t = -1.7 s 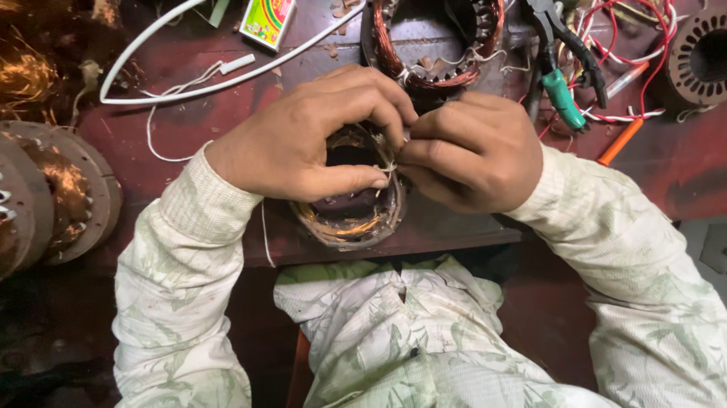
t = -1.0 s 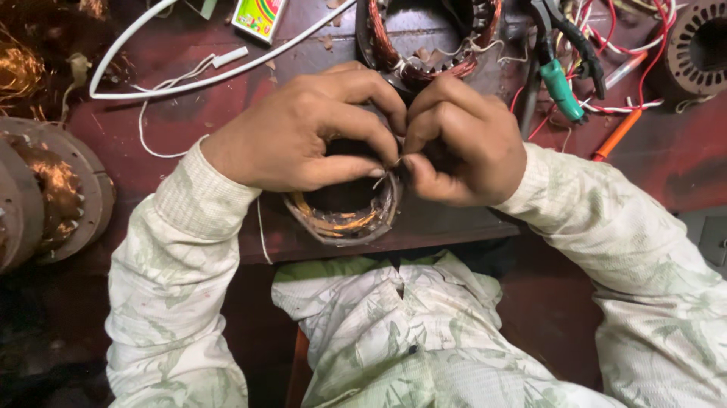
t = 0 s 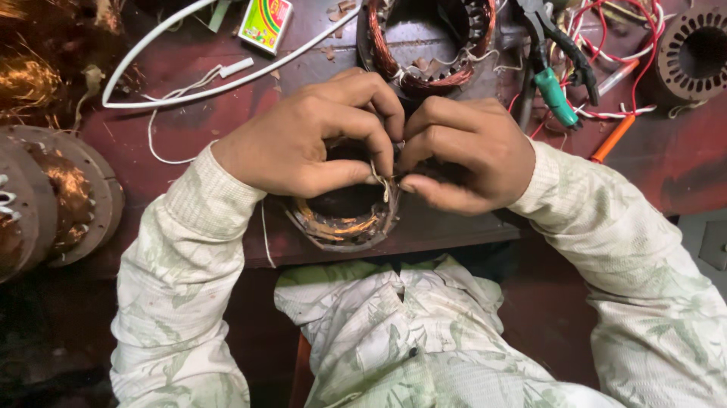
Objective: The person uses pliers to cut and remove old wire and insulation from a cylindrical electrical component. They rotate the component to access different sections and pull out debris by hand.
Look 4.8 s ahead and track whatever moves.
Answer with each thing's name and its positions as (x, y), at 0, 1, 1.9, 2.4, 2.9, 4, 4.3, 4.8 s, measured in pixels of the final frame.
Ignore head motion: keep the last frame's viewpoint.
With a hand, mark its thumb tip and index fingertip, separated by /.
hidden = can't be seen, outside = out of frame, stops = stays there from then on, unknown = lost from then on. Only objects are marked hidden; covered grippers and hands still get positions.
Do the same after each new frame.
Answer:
brown sleeved lead wire: (393, 202) (395, 182) (382, 165) (383, 135) hidden (339, 7) stops
left hand: (362, 180)/(375, 175) (369, 172)/(379, 153) (368, 148)/(371, 131) (328, 72)/(323, 68) (283, 14)/(268, 4) (371, 167)/(369, 153) (373, 152)/(363, 134) (366, 111)/(364, 98)
right hand: (409, 186)/(409, 164) (418, 153)/(420, 130) (402, 183)/(400, 151) (438, 186)/(445, 171) (540, 60)/(548, 23) (492, 77)/(467, 72) (484, 83)/(463, 76) (484, 79)/(463, 76)

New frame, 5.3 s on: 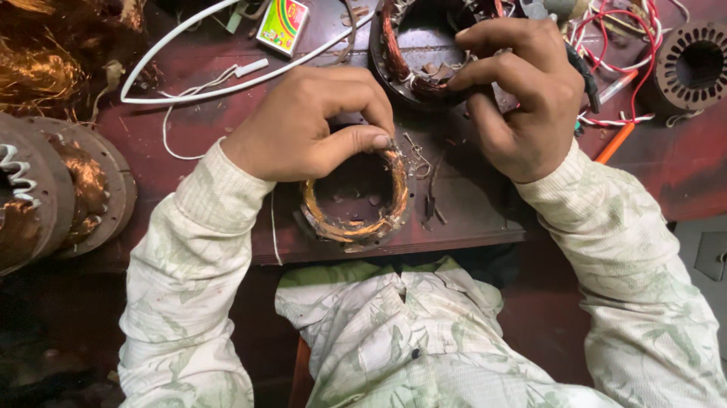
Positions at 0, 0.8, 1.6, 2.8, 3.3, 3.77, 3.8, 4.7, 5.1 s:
small stator with orange copper winding: (354, 190) (348, 190) (348, 187) (362, 183) (355, 159) (340, 148) (341, 149) (344, 158) (346, 158)
left hand: (386, 142)/(381, 133) (337, 73)/(342, 87) (350, 46)/(347, 37) (368, 156)/(357, 118) (381, 139)/(393, 117) (365, 128)/(371, 108) (366, 131)/(370, 109) (358, 135)/(348, 125) (373, 148)/(383, 98)
right hand: (487, 90)/(466, 85) (440, 126)/(419, 122) (413, 158)/(395, 139) (413, 149)/(387, 121) (408, 168)/(403, 134) (401, 162)/(400, 124) (402, 162)/(400, 124) (401, 169)/(401, 136) (406, 168)/(399, 129)

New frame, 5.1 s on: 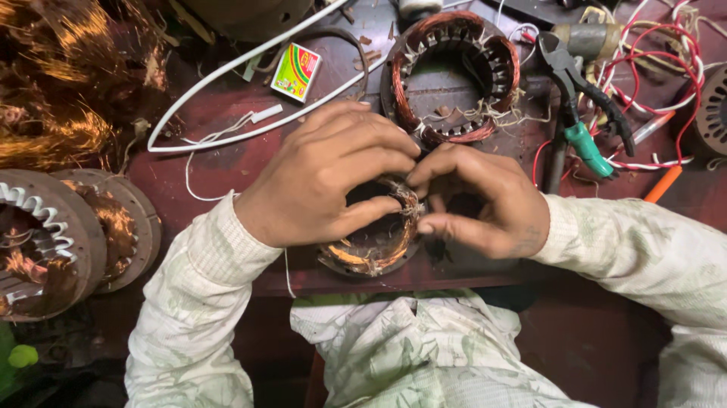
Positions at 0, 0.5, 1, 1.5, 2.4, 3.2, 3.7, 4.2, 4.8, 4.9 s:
small stator with orange copper winding: (368, 224) (371, 222) (375, 220) (379, 219) (379, 217) (377, 215) (372, 210) (374, 216) stops
left hand: (395, 208)/(406, 166) (393, 205)/(408, 164) (397, 197)/(399, 184) (401, 188)/(401, 178) (394, 216)/(386, 206) (404, 194)/(403, 170) (327, 319)/(316, 310) (390, 180)/(397, 157) (371, 182)/(386, 165) (366, 180)/(386, 156)
right hand: (428, 224)/(422, 185) (436, 228)/(445, 218) (432, 207)/(428, 187) (427, 192)/(425, 178) (429, 190)/(424, 177) (427, 188)/(425, 174) (430, 191)/(421, 174) (428, 184)/(434, 171) (424, 189)/(413, 171) (423, 187)/(414, 173)

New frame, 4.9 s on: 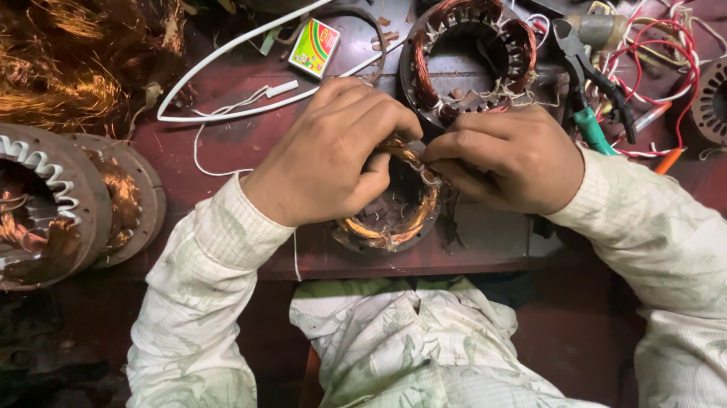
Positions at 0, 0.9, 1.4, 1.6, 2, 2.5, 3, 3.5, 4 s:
small stator with orange copper winding: (387, 198) (388, 196) (382, 197) (379, 198) (381, 196) (382, 192) (381, 194) (373, 196) (373, 194)
left hand: (381, 158)/(405, 133) (393, 148)/(406, 120) (390, 129)/(378, 113) (399, 136)/(373, 128) (406, 123)/(374, 122) (403, 123)/(384, 116) (404, 126)/(384, 118) (400, 126)/(380, 118) (397, 124)/(377, 117)
right hand: (435, 169)/(429, 153) (583, 80)/(603, 61) (480, 103)/(480, 94) (466, 118)/(467, 103) (446, 167)/(448, 150) (456, 191)/(451, 174) (416, 243)/(386, 237) (395, 249)/(357, 238) (409, 239)/(357, 244)

